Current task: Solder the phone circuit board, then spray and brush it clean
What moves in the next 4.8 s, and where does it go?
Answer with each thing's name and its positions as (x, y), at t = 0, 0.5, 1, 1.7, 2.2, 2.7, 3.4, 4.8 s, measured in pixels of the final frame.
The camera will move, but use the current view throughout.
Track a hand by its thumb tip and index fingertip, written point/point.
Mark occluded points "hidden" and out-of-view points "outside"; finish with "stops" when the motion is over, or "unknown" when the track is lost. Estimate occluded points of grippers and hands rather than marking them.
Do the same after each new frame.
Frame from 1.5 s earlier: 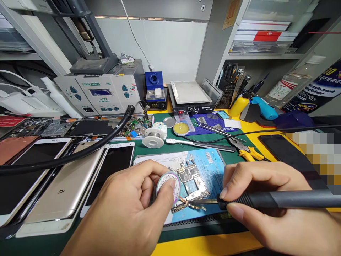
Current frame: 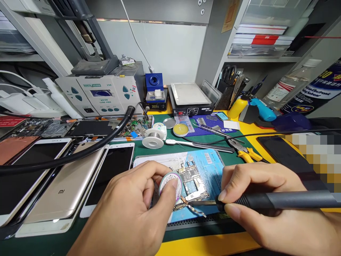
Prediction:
round desoldering wick spool: (170, 187) (170, 187) (169, 193) (170, 194) (169, 192) (168, 190) (168, 183) (174, 180)
left hand: (175, 178)/(170, 187) (174, 180)/(169, 190) (175, 182)/(167, 198) (173, 183)/(166, 200) (174, 184)/(165, 200) (178, 180)/(168, 197) (174, 175)/(169, 178) (175, 171)/(179, 173)
right hand: (224, 201)/(230, 210) (221, 200)/(228, 208) (223, 197)/(230, 209) (226, 198)/(234, 210) (226, 200)/(231, 211) (223, 203)/(230, 212) (203, 202)/(213, 190) (224, 199)/(234, 209)

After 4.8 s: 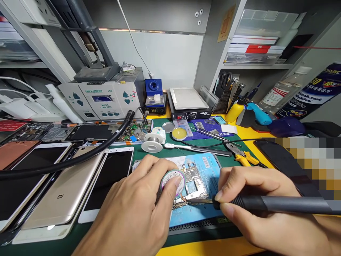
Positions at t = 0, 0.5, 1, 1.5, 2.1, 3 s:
left hand: (173, 175)/(178, 177) (174, 179)/(180, 180) (178, 182)/(183, 182) (177, 184)/(186, 186) (174, 186)/(178, 184) (173, 188)/(180, 185)
right hand: (221, 203)/(230, 213) (220, 203)/(231, 214) (207, 206)/(222, 201) (223, 202)/(231, 210) (223, 201)/(232, 211) (220, 200)/(229, 210)

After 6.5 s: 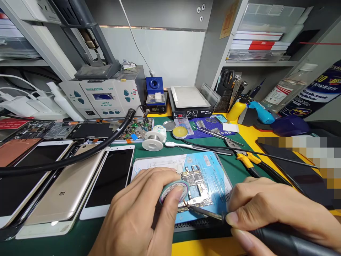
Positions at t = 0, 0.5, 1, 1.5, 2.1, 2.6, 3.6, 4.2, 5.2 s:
grey soldering iron: hidden (278, 216) (279, 217) (278, 216) (276, 207) (259, 175) (257, 218) (256, 215) (255, 216)
round desoldering wick spool: (174, 193) (174, 197) (173, 200) (173, 200) (174, 192) (168, 199) (163, 217) (166, 230) hidden
phone circuit board: (192, 186) (192, 186) (192, 186) (192, 186) (192, 186) (192, 186) (187, 193) stops
left hand: (174, 191)/(181, 185) (176, 194)/(184, 185) (174, 193)/(181, 183) (174, 194)/(181, 185) (190, 187)/(178, 178) (166, 199)/(171, 179) (169, 204)/(176, 213) (168, 210)/(175, 221) unknown

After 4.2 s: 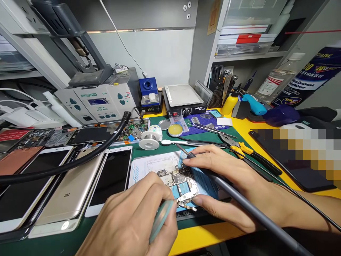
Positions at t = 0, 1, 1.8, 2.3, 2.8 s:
grey soldering iron: (241, 199) (238, 199) (252, 181) (228, 197) (226, 199)
round desoldering wick spool: (162, 219) hidden (152, 203) (154, 202) (151, 205)
phone circuit board: (179, 186) (178, 184) (175, 179) stops
right hand: (201, 200)/(186, 165) (205, 182)/(189, 166) (215, 171)/(205, 169) (197, 203)/(190, 189) (194, 198)/(186, 189)

